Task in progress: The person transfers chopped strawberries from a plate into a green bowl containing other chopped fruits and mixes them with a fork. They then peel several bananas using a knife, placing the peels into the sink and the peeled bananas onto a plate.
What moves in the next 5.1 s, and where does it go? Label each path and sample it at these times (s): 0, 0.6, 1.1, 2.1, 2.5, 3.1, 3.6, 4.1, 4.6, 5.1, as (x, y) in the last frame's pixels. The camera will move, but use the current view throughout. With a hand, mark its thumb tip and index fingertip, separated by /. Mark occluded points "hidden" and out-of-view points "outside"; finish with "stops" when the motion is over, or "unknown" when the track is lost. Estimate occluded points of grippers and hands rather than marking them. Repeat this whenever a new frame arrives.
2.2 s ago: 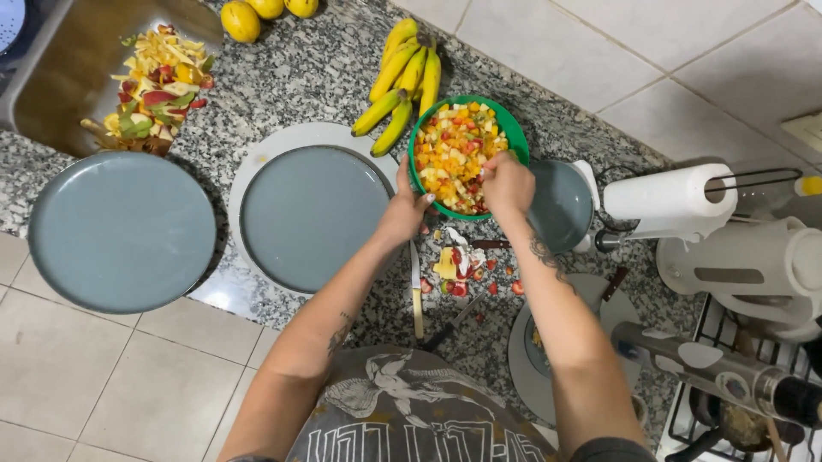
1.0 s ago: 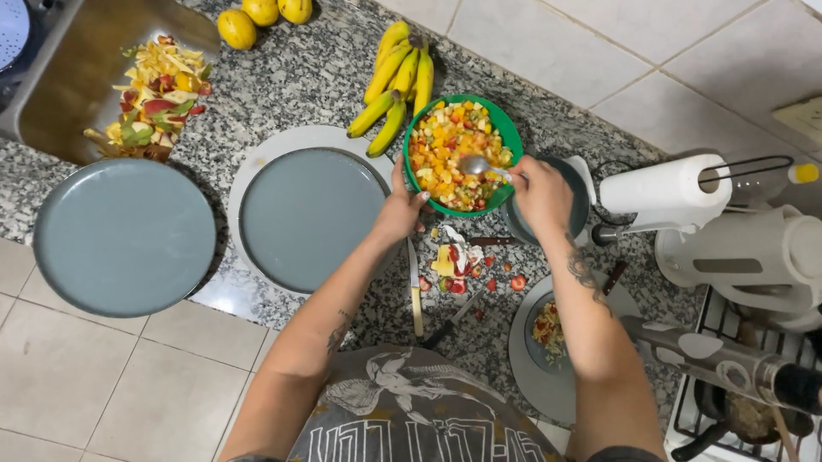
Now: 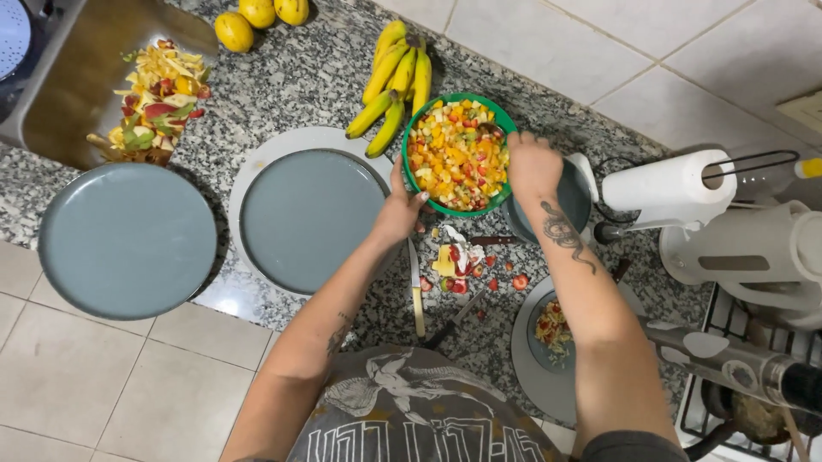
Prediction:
metal spoon: (496, 133) (498, 156) (500, 177) (517, 181) (521, 153) (515, 180) stops
yellow lemon: (234, 32) (234, 32) (234, 32) (234, 32) (234, 32) (234, 32) (234, 32) (234, 32) (237, 32) (235, 79)
left hand: (424, 194)/(400, 158) (425, 194)/(400, 159) (426, 194)/(401, 159) (352, 335)/(349, 310) (323, 347)/(318, 325) (298, 349)/(292, 319) (407, 382)/(426, 339) (267, 239)/(259, 212) (257, 42)/(217, 2) (238, 85)/(211, 56)
right hand: (520, 153)/(517, 146) (488, 176)/(481, 175) (501, 181)/(498, 175) (533, 204)/(530, 199) (546, 168)/(545, 162) (464, 276)/(468, 253) (360, 303)/(344, 290) (426, 302)/(417, 279) (457, 241)/(448, 242) (445, 257)/(440, 255)

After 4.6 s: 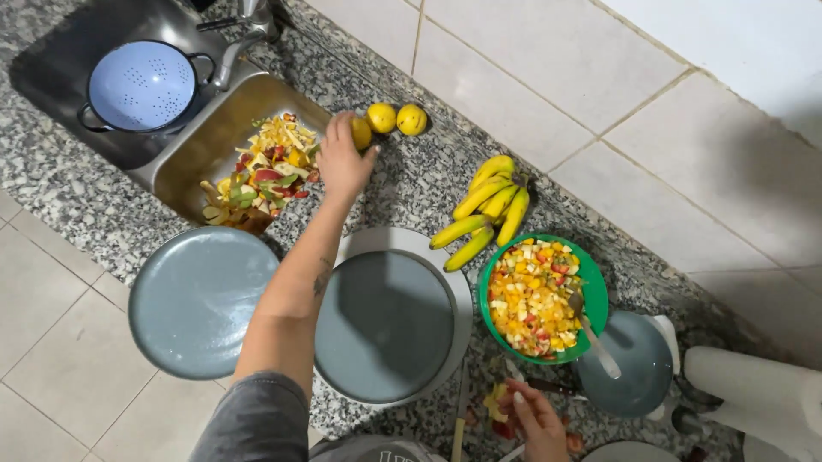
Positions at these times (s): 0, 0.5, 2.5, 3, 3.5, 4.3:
yellow lemon: (358, 132) (348, 179) (327, 355) (337, 355) (346, 346) (422, 183)
left hand: (376, 150)/(354, 114) (354, 195)/(338, 166) (333, 389)/(328, 343) (345, 385)/(341, 342) (352, 374)/(349, 332) (434, 205)/(439, 164)
right hand: (522, 388)/(509, 382) (507, 406)/(500, 398) unknown

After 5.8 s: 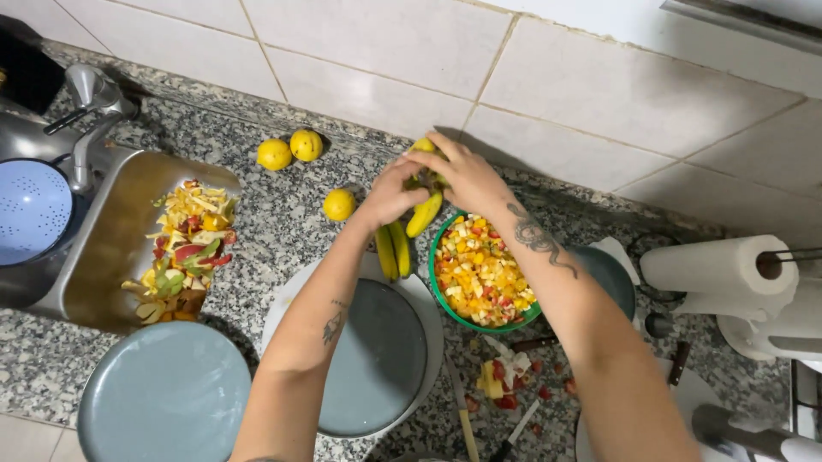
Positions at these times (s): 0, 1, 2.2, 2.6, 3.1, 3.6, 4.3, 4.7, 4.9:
bunch of bananas: (424, 180) (455, 135) (424, 193) stops
pair of yellow bananas: hidden (279, 322) outside (303, 354) (280, 251) stops
single banana: hidden hidden (483, 403) (530, 430) (466, 454) outside outside outside outside
left hand: (435, 196)/(434, 174) (331, 265)/(314, 270) (377, 408)/(352, 397) (311, 240)/(300, 231) (463, 433)/(478, 414) outside outside outside outside/(429, 428)
right hand: (450, 189)/(416, 152) (471, 162)/(457, 146) (470, 411)/(477, 378) (526, 404)/(517, 389) (446, 432)/(452, 397) outside/(441, 438) outside/(411, 456) outside/(412, 453) outside/(437, 447)

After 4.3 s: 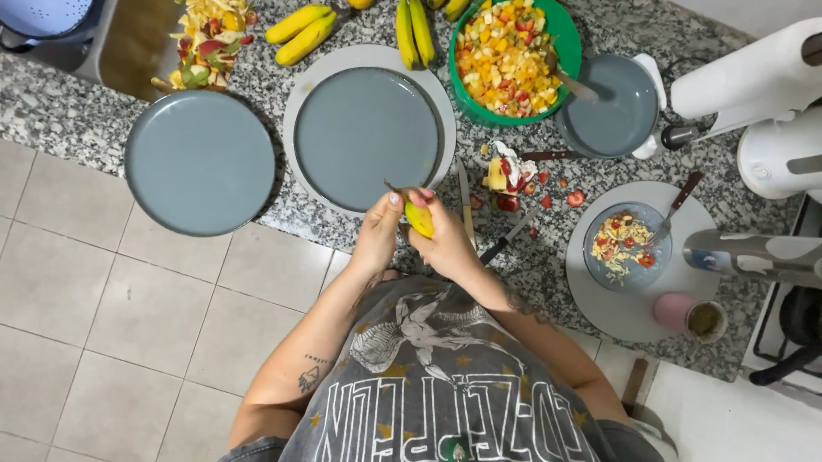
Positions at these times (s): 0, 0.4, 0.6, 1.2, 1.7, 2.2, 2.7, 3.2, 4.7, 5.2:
single banana: (417, 217) (418, 214) (432, 211) (429, 227) (460, 285) (530, 367) (526, 380) (507, 388) (506, 418) (519, 411)
steel thermos with stickers: (764, 257) (764, 257) (764, 257) (764, 257) outside outside (778, 429) (773, 428) outside outside
left hand: (401, 187)/(426, 201) (399, 191)/(423, 194) (434, 208)/(435, 179) (429, 204)/(438, 198) (460, 267)/(457, 250) (532, 351)/(525, 327) (525, 367)/(524, 346) (505, 376)/(504, 354) (508, 407)/(500, 380) (521, 400)/(513, 371)
right hand: (408, 231)/(415, 200) (412, 227)/(417, 196) (424, 241)/(440, 190) (568, 342)/(564, 327) (795, 267)/outside outside (752, 432)/(804, 392) (743, 425)/(789, 384) (800, 286)/outside (803, 298)/outside

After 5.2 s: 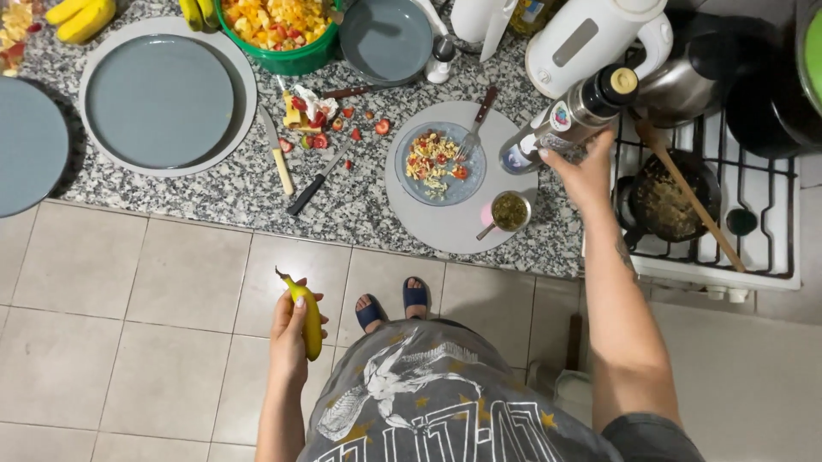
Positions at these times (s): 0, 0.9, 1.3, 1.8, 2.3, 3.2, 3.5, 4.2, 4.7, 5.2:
steel thermos with stickers: (565, 121) (553, 133) stops
pink mate cup with metal straw: (507, 212) (516, 203) (514, 199) (531, 204) (549, 240) (574, 265) (579, 273) (604, 326) (604, 319) (552, 205)
left hand: (300, 301)/(303, 282) (295, 296)/(299, 279) (292, 299)/(297, 282) (295, 302)/(300, 284) (297, 292)/(301, 279) (304, 281)/(307, 270) (304, 282)/(309, 269) (308, 284)/(312, 271) (313, 287)/(316, 272) (311, 292)/(313, 276)
right hand: (546, 156)/(597, 123) (498, 221)/(532, 187) (490, 218)/(532, 177) (498, 237)/(553, 168) (512, 300)/(573, 177) (566, 337)/(588, 183) (559, 345)/(591, 188) (613, 412)/(613, 241) (583, 391)/(627, 238) (517, 238)/(584, 166)

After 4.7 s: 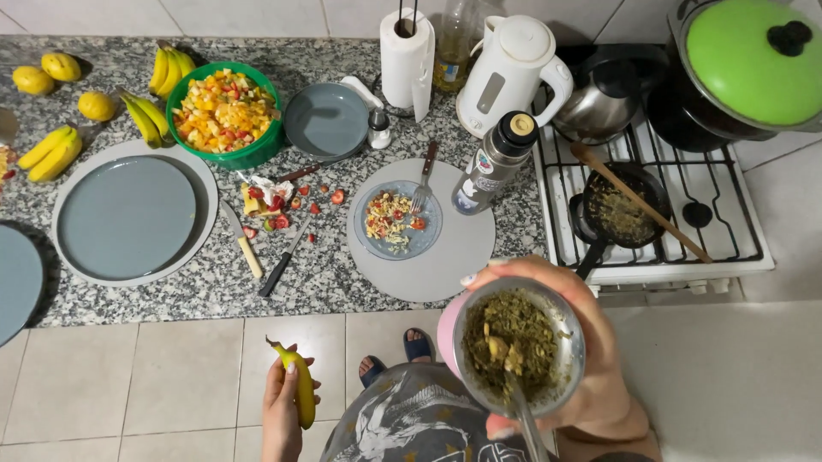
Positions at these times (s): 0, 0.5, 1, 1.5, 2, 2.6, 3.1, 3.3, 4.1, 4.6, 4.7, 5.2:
single banana: (301, 385) (300, 387) (299, 384) (301, 371) (273, 347) (120, 254) (121, 223) (120, 224) (126, 226) (102, 222) (104, 222) (29, 229)
pink mate cup with metal straw: (514, 349) (476, 244) (477, 223) (493, 242) stops
knife with cream handle: (243, 239) (243, 239) (243, 239) (243, 239) (243, 239) (224, 227) (141, 224) (147, 227) (157, 219) (146, 173) (152, 179) (147, 203)
left hand: (291, 364)/(295, 347) (290, 369)/(292, 352) (291, 367)/(294, 349) (320, 363)/(294, 354) (283, 346)/(268, 335) (131, 268)/(118, 250) (127, 230)/(119, 219) (128, 230)/(120, 220) (132, 237)/(122, 219) (92, 228)/(91, 208) (86, 226)/(88, 207) (3, 230)/(19, 216)
right hand: (502, 425)/(513, 270) (449, 282)/(492, 206) (461, 245)/(492, 205) (494, 274)/(526, 228) (348, 274)/(344, 247) (233, 245)/(235, 224) (167, 244)/(149, 226) (172, 244)/(154, 228) (163, 233)/(170, 223) (127, 190)/(151, 184) (133, 192)/(155, 186) (127, 220)/(155, 212)

